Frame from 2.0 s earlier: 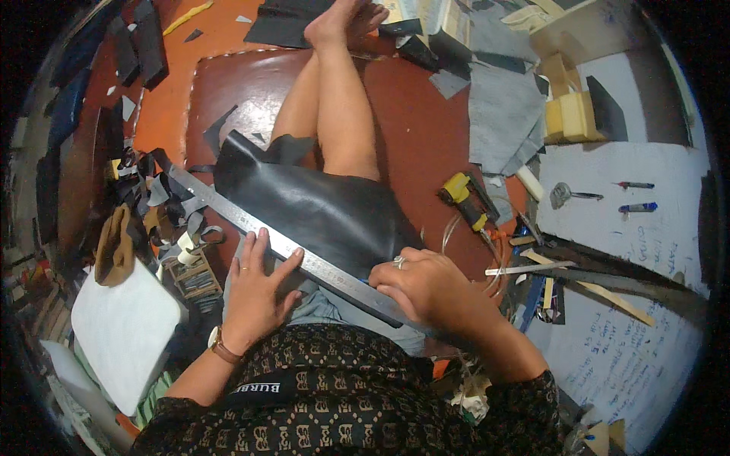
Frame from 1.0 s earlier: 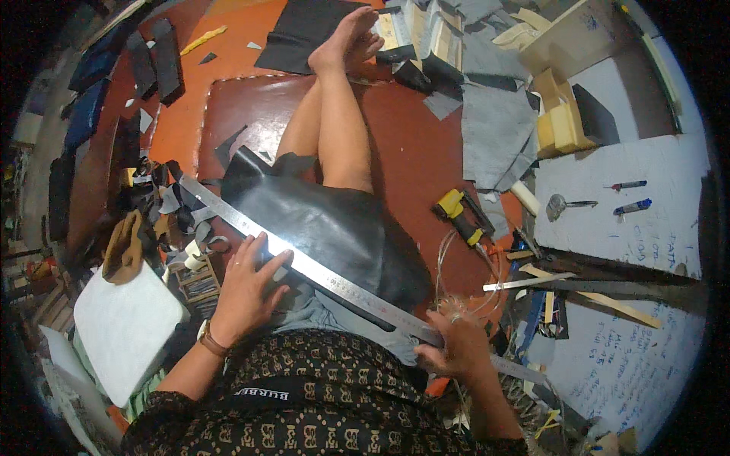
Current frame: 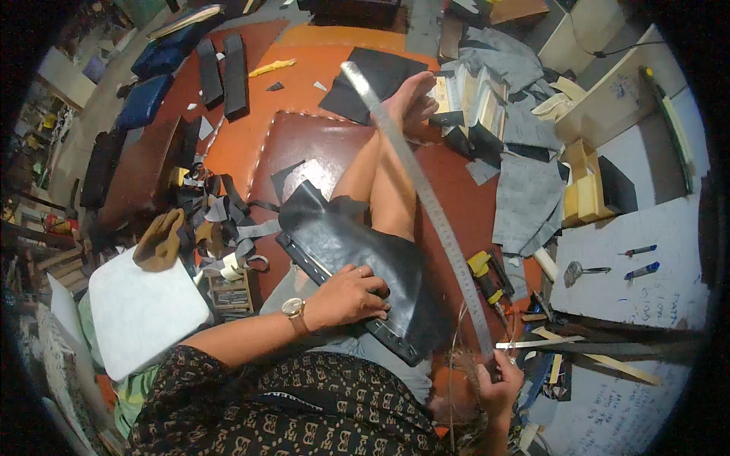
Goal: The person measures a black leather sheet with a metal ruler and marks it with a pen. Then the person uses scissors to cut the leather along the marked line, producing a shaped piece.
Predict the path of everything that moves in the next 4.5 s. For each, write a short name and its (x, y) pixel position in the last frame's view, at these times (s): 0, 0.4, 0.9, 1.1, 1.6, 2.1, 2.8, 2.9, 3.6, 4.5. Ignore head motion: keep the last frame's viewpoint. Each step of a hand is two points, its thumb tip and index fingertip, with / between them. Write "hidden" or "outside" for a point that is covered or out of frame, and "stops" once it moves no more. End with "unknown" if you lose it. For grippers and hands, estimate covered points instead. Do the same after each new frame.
long metal ruler: (462, 271) (434, 262) (420, 263) (394, 273) (380, 273) (391, 260) (432, 250) (429, 245) (618, 252) (375, 293)
black leather sheet: (363, 260) (363, 254) (362, 291) (363, 282) (361, 279) (359, 269) (359, 265) (360, 262) (459, 175) (356, 268)
left hand: (378, 323)/(383, 308) (377, 307)/(383, 293) (372, 351)/(368, 339) (333, 281)/(327, 274) (293, 218)/(286, 212) (294, 218)/(288, 214) (279, 215)/(272, 227) (281, 213)/(274, 224) (337, 78)/(345, 77) (277, 223)/(276, 220)
right hand: (482, 365)/(491, 352) (465, 365)/(475, 349) (460, 367)/(473, 347) (449, 366)/(462, 348) (444, 363)/(455, 341) (445, 346)/(454, 324) (447, 344)/(461, 317) (447, 347)/(462, 321) (541, 335)/(545, 322) (434, 374)/(442, 344)

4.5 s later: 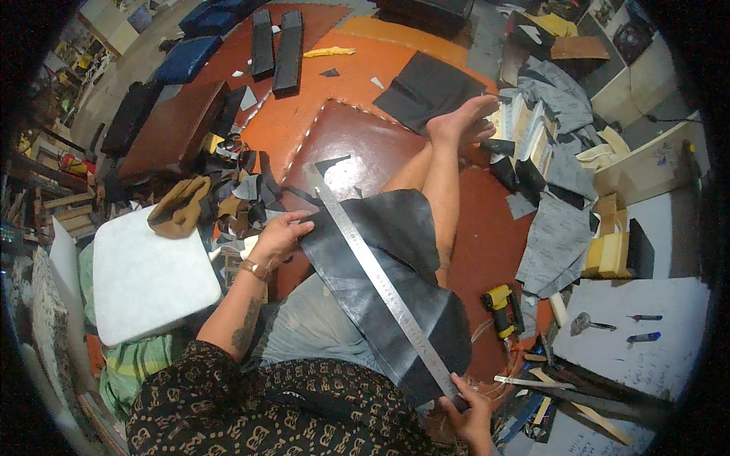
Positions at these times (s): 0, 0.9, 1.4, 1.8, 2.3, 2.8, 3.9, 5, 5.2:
long metal ruler: (399, 313) (391, 312) (410, 331) (420, 336) (420, 335) (412, 329) (415, 331) (407, 320) (407, 324)
black leather sheet: (386, 285) (388, 280) (392, 288) (401, 288) (401, 288) (387, 282) stops
left hand: (313, 221)/(310, 217) (345, 275)/(344, 249) (343, 275)/(343, 248) (341, 277)/(340, 247) (337, 269)/(341, 246) (307, 245)/(334, 246) (345, 272)/(340, 247) (384, 299)/(349, 250) (382, 300)/(347, 249)
right hand: (440, 402)/(454, 375) (442, 405)/(454, 382) (454, 408)/(463, 385) (462, 401)/(473, 376) (462, 396)/(469, 377) (468, 387)/(472, 377) (468, 391)/(470, 381) (479, 387)/(477, 371) (473, 393)/(472, 377)

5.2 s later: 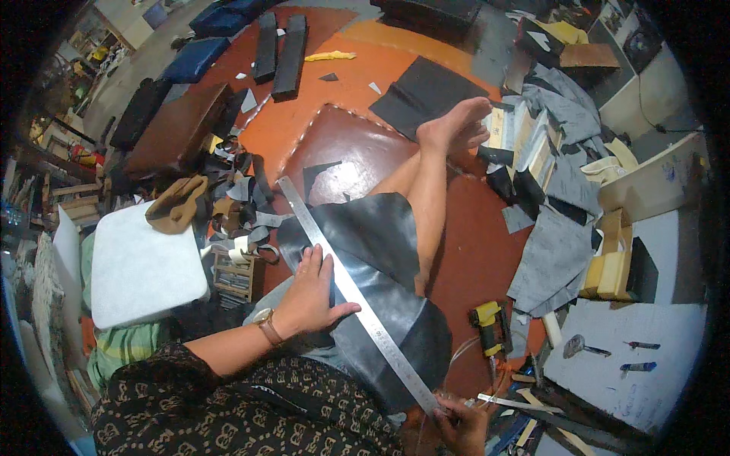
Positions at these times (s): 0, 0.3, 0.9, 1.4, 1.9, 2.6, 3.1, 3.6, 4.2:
long metal ruler: (379, 335) (378, 341) (376, 342) (384, 350) (384, 351) (385, 352) (379, 337) (377, 336) (387, 354)
right hand: (443, 413)/(444, 396) (451, 408)/(434, 404) (417, 425)/(433, 406) (419, 424)/(434, 403) (422, 424)/(438, 403) (427, 401)/(425, 403) stops

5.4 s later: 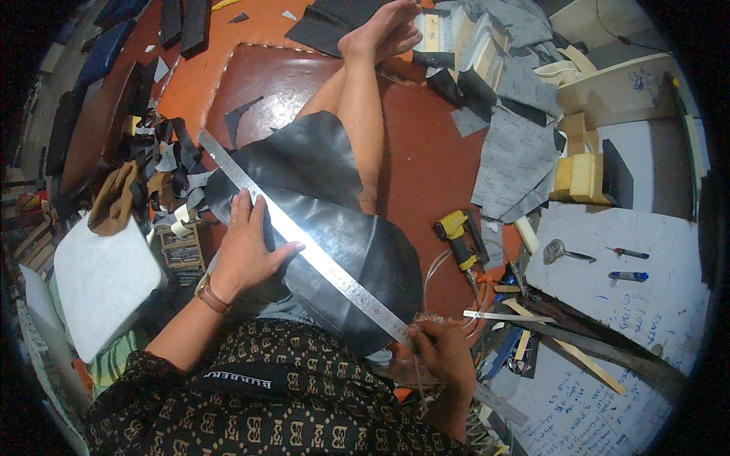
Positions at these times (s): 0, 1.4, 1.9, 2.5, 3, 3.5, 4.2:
long metal ruler: hidden (313, 247) (308, 243) (319, 256) (333, 268) stops
thin blue-tipped pen: hidden hidden (241, 158) (266, 178) (269, 179) (272, 179) (270, 187)
right hand: (415, 332)/(415, 332) (249, 143)/(248, 138) (243, 157)/(241, 152) (268, 179)/(269, 173) (289, 187)/(288, 180) (274, 180)/(276, 177) (272, 190)/(272, 184)

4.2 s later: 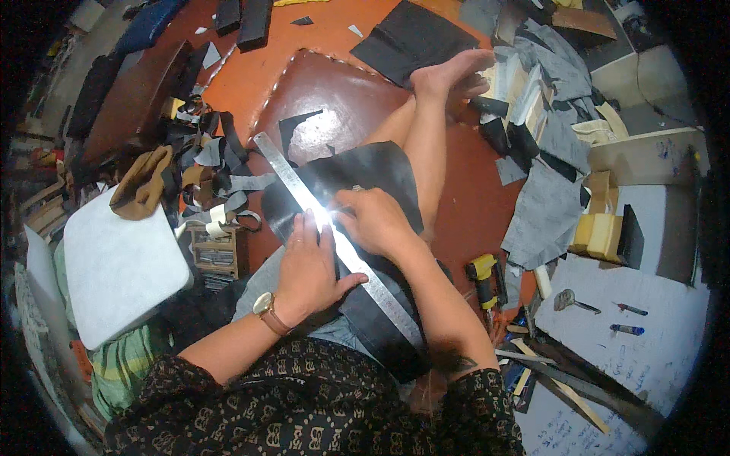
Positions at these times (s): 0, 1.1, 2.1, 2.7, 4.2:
long metal ruler: (382, 299) (398, 320) (410, 328) (410, 315) (394, 402)
thin blue-tipped pen: (335, 212) (432, 335) (460, 203) (487, 217) outside
left hand: (362, 278)/(321, 220) (354, 275)/(317, 221) (362, 285)/(358, 246) (390, 273)/(398, 268) (393, 414)/(407, 402)
right hand: (338, 216)/(337, 209) (442, 354)/(440, 344) (457, 211)/(458, 208) (472, 223)/(467, 218) outside/(437, 443)

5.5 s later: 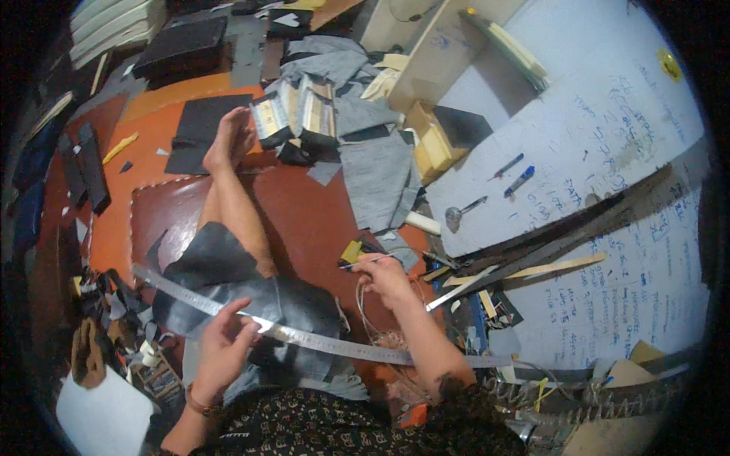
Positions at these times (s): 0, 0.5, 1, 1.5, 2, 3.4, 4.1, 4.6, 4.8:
long metal ruler: (325, 344) (325, 342) (331, 351) (489, 299) (577, 249) hidden hidden hidden hidden
black leather sheet: (242, 302) (242, 302) (242, 302) (242, 302) (242, 302) (245, 303) (254, 269) stops
thin blue-tipped pen: (365, 261) (382, 272) (406, 287) (436, 306) hidden hidden hidden hidden hidden
left hand: (253, 326)/(248, 304) (192, 306)/(192, 298) (151, 289)/(151, 280) (147, 292)/(147, 284) (126, 297)/(127, 290) (233, 318)/(231, 318) (210, 273)/(222, 281) (254, 332)/(254, 330) (266, 339)/(264, 330)
right hand: (358, 263)/(356, 260) (322, 325)/(327, 312) (318, 349)/(324, 334) (436, 314)/(444, 296) (571, 242)/(576, 241) (357, 334)/(358, 331) (366, 325)/(360, 331) (345, 326)/(349, 320) (343, 341)/(346, 327)

